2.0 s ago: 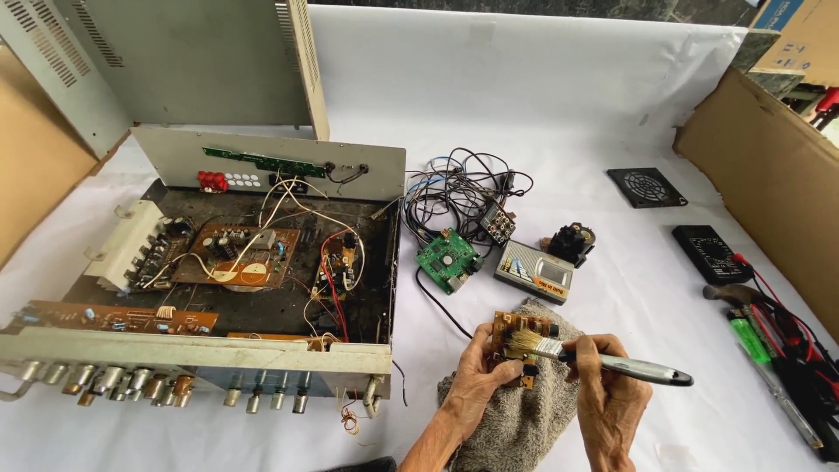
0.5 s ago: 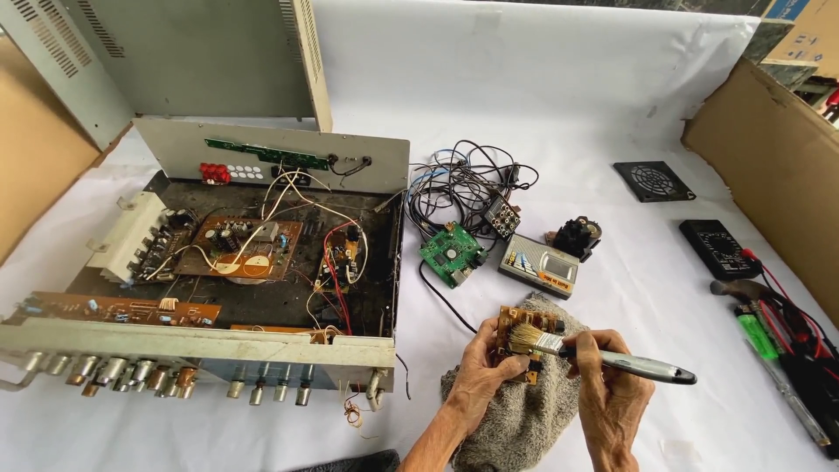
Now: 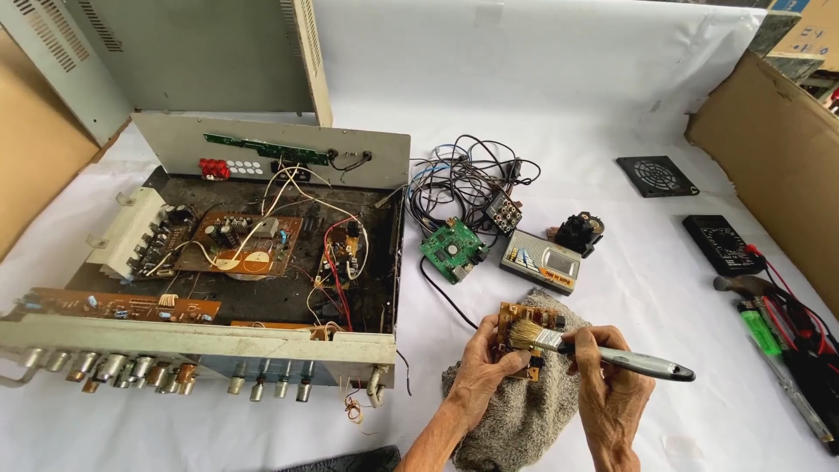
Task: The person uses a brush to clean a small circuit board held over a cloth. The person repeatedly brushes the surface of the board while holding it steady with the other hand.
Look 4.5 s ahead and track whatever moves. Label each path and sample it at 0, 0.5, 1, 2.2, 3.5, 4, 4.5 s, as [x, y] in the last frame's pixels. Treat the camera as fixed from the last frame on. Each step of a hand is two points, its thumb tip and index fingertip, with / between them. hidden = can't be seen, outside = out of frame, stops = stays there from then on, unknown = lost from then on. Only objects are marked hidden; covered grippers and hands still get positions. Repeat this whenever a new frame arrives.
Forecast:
gray-handled paintbrush: [600, 353] [598, 353] [595, 353] [589, 355] [584, 358] stops
right hand: [581, 330]/[563, 347] [579, 331]/[561, 348] [575, 334]/[560, 348] [568, 334]/[554, 350] [563, 336]/[550, 351] stops

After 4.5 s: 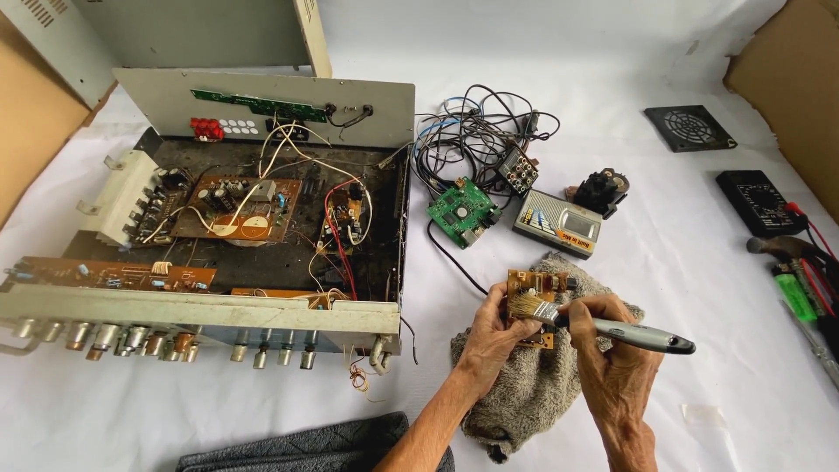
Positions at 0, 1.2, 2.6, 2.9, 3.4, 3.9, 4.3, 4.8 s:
right hand: [579, 308]/[565, 319] [577, 307]/[564, 318] [570, 308]/[558, 318] [566, 309]/[555, 320] [563, 310]/[554, 321] [560, 309]/[551, 321] [570, 309]/[558, 315] [578, 299]/[563, 312]

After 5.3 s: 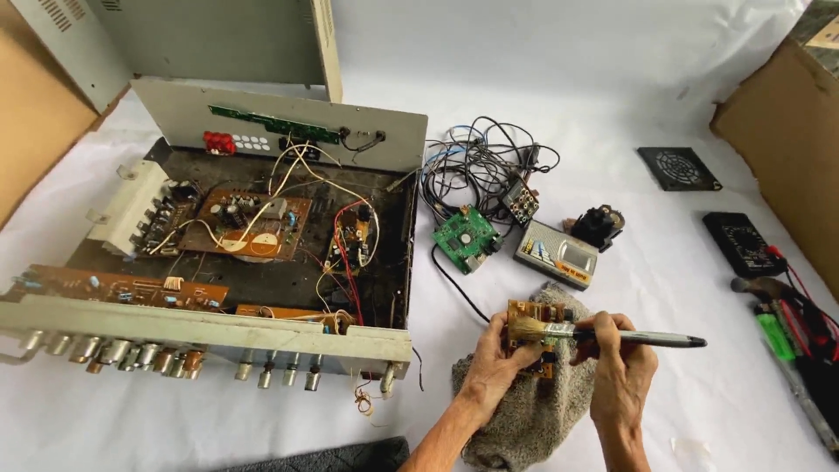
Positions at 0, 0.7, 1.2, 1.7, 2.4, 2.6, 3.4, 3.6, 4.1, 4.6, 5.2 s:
gray-handled paintbrush: [604, 336] [632, 352] [612, 355] [623, 357] [619, 356] [616, 355] [599, 362] [611, 361] [628, 362] [626, 361] [615, 361]
left hand: [545, 346]/[529, 321] [545, 346]/[526, 311] [548, 350]/[528, 312] [550, 352]/[535, 315] [552, 351]/[537, 316] [550, 350]/[534, 315] [558, 359]/[545, 322] stops
right hand: [603, 313]/[578, 328] [622, 330]/[600, 341] [597, 342]/[585, 335] [605, 339]/[589, 342] [603, 336]/[585, 342] [603, 338]/[585, 348] [581, 344]/[576, 346] [595, 341]/[587, 345] [621, 341]/[603, 343] [617, 341]/[600, 341] [604, 343]/[590, 344]

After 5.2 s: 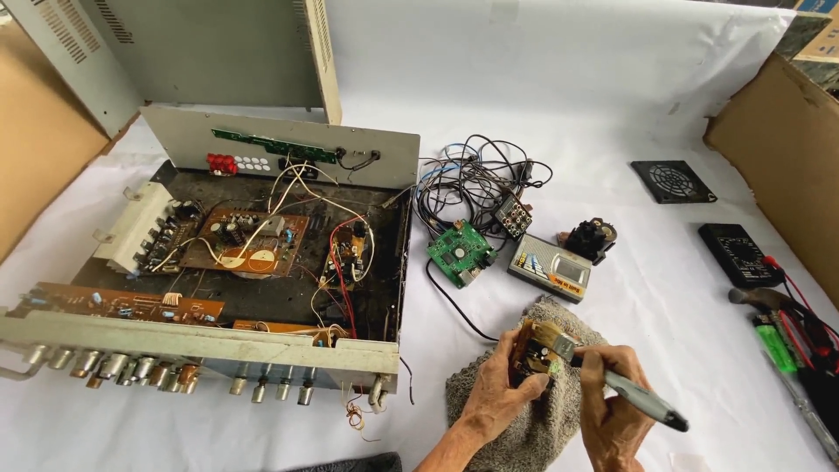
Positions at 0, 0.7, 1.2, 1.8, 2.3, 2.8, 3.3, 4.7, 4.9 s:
left hand: [547, 375]/[538, 336] [546, 374]/[536, 340] [541, 366]/[529, 334] [538, 359]/[524, 327] [535, 359]/[522, 326] [522, 351]/[521, 329] [521, 350]/[515, 325] [516, 347]/[515, 324] [507, 340]/[516, 325]

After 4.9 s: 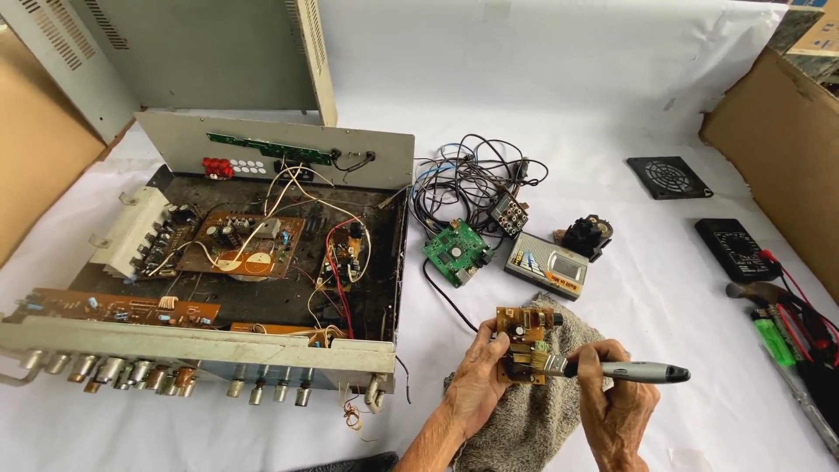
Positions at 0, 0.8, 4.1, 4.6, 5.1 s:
gray-handled paintbrush: [600, 370] [606, 366] [593, 354] [594, 351] [625, 364]
small brown circuit board: [526, 342] [529, 343] hidden hidden [512, 327]
right hand: [589, 349]/[572, 366] [595, 346]/[577, 363] [584, 336]/[580, 348] [596, 333]/[585, 350] [631, 334]/[625, 380]

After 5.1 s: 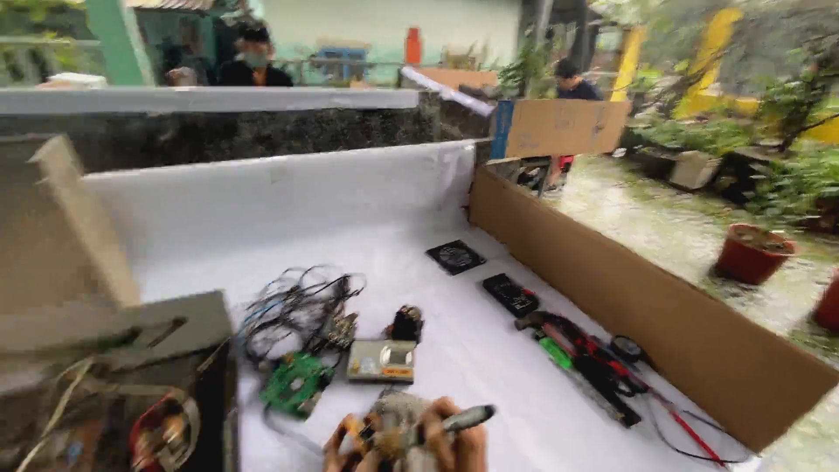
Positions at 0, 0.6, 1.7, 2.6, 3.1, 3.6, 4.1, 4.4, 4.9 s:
gray-handled paintbrush: [430, 430] [436, 433] [452, 437] [440, 424] [445, 421] [456, 421] [444, 435] [434, 432] [452, 421]
small brown circuit board: [364, 439] [369, 448] [353, 449] [351, 451] [359, 454] [359, 459] [353, 456] [347, 454] [356, 451]
left hand: [382, 442]/[347, 419] [383, 461]/[353, 417] [351, 457]/[323, 426] [333, 462]/[331, 432] [332, 461]/[350, 427] [322, 470]/[346, 436] [339, 467]/[332, 438] [337, 460]/[324, 438] [340, 460]/[331, 424]
right hand: [426, 402]/[435, 443] [421, 425]/[417, 444] [439, 422]/[427, 449] [429, 412]/[419, 432] [434, 407]/[423, 426] [448, 403]/[436, 423] [441, 418]/[426, 437] [424, 419]/[414, 438] [447, 402]/[433, 422]

